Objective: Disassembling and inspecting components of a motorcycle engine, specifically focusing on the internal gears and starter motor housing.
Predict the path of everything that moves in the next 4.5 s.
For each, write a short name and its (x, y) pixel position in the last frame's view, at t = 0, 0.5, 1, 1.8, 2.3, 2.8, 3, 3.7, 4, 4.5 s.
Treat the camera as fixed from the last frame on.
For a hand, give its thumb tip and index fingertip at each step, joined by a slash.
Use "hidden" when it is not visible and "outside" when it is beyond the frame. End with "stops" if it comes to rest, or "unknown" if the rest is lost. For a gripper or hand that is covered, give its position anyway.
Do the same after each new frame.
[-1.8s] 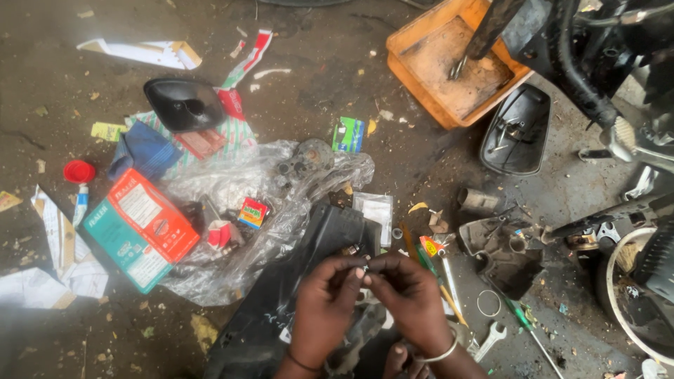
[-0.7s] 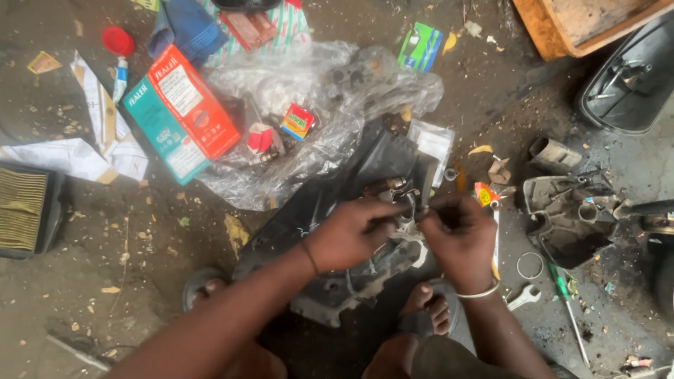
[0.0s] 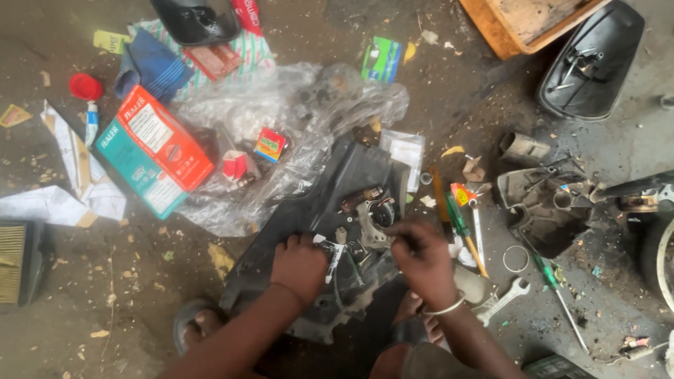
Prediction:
small metal screw: (388, 236) (392, 230) (397, 229) (384, 244) (378, 247) (392, 244) (398, 237) (413, 239) (431, 223) (405, 223)
left hand: (315, 267)/(316, 263) (316, 259)/(314, 256) (313, 258)/(308, 257) (361, 253)/(371, 260) (381, 251)/(374, 267) (394, 262)/(386, 263) (404, 255)/(390, 244) (407, 248)/(409, 235) (370, 230)/(354, 220) (381, 226)/(359, 212)
right hand: (397, 241)/(388, 233) (396, 237)/(390, 228) (401, 233)/(398, 223) (391, 253)/(396, 230) (388, 254)/(384, 241) (394, 251)/(396, 242) (402, 245)/(405, 237) (419, 239)/(414, 234) (441, 224)/(437, 215) (411, 228)/(411, 215)

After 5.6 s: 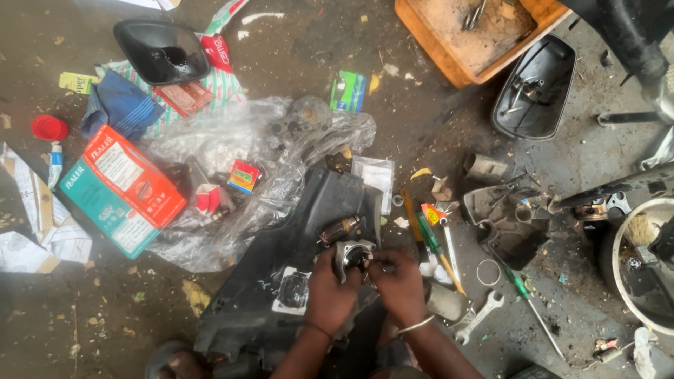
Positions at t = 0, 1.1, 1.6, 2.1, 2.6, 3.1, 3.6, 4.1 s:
small metal screw: (365, 263) (369, 264) (369, 268) (374, 264) (375, 272) (369, 276) (372, 270) (376, 273)
left hand: (355, 269)/(341, 248) (357, 269)/(342, 245) (358, 270)/(344, 248) (359, 272)/(342, 247) (365, 275)/(347, 251) (363, 274)/(347, 257) (364, 277)/(354, 254) (372, 283)/(353, 254)
right hand: (372, 265)/(374, 256) (372, 266)/(374, 257) (370, 268)/(374, 266) (377, 265)/(374, 263) (378, 273)/(377, 267) (374, 280)/(375, 274) (375, 274)/(375, 270) (379, 274)/(376, 272)

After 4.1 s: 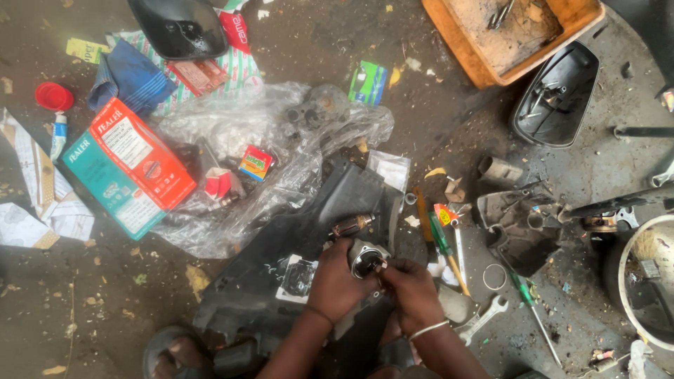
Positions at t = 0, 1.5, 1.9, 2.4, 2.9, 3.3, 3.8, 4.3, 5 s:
left hand: (377, 277)/(359, 248) (360, 259)/(346, 243) (363, 258)/(348, 241) (364, 262)/(349, 241) stops

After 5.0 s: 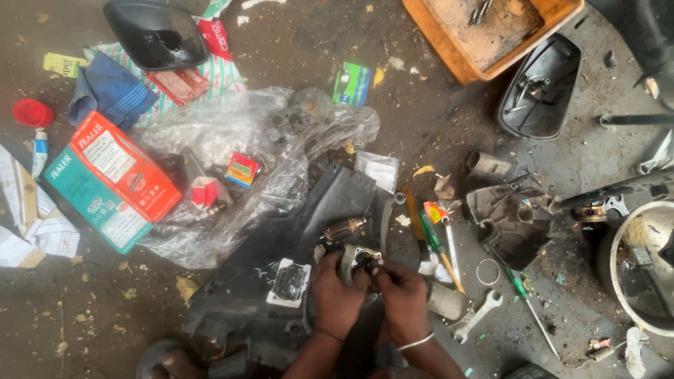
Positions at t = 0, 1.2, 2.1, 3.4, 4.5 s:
green-handled screwdriver with yellow shaft: (439, 251) (439, 251) (437, 231) (467, 299) (455, 298)
right hand: (377, 270)/(375, 263) (374, 270)/(376, 270) (435, 242)/(441, 225) (474, 311)/(485, 294) (461, 310)/(472, 292)

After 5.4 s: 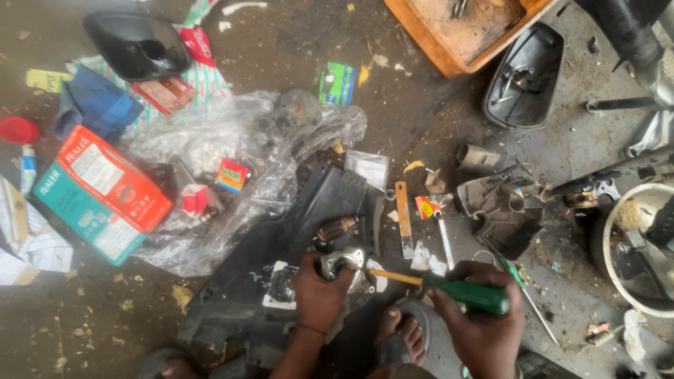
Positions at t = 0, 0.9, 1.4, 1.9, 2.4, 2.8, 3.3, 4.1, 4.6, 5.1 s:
silver starter motor end housing: (343, 265) (344, 264) (344, 259) (346, 256) (347, 252) (347, 253) (348, 250) (345, 250) stops
green-handled screwdriver with yellow shaft: (434, 283) (430, 285) (428, 279) (425, 277) (424, 275) (424, 290) (415, 263) (412, 264) (409, 274) (411, 265)
right hand: (435, 294)/(469, 277) (470, 306)/(481, 278) (464, 310)/(469, 282) (457, 298)/(463, 271) (444, 296)/(452, 252) (440, 312)/(458, 266) (430, 268)/(448, 229) (423, 268)/(446, 238) (429, 288)/(435, 259) (420, 284)/(443, 224)

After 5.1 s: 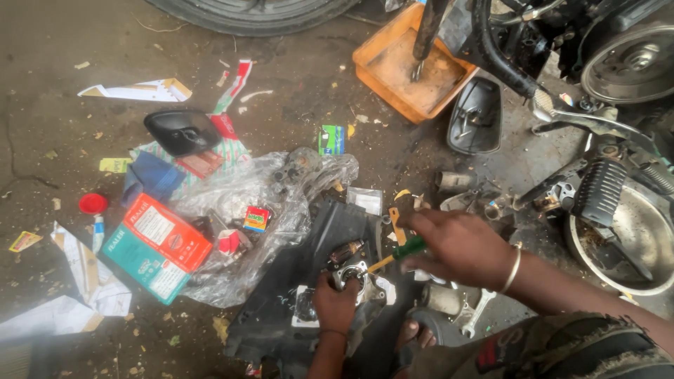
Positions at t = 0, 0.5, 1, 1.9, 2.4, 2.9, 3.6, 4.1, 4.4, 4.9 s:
green-handled screwdriver with yellow shaft: (395, 256) (390, 252) (390, 253) (389, 256) (393, 253) (395, 257) (398, 256) (397, 260) (405, 265) (420, 256)
right hand: (404, 269)/(411, 223) (401, 256)/(410, 233) (395, 266)/(397, 225) (408, 265)/(408, 245) (405, 255)/(413, 232) (407, 261)/(408, 232) (412, 262)/(415, 242) (425, 264)/(409, 245) (419, 272)/(432, 262) (430, 281)/(430, 245)

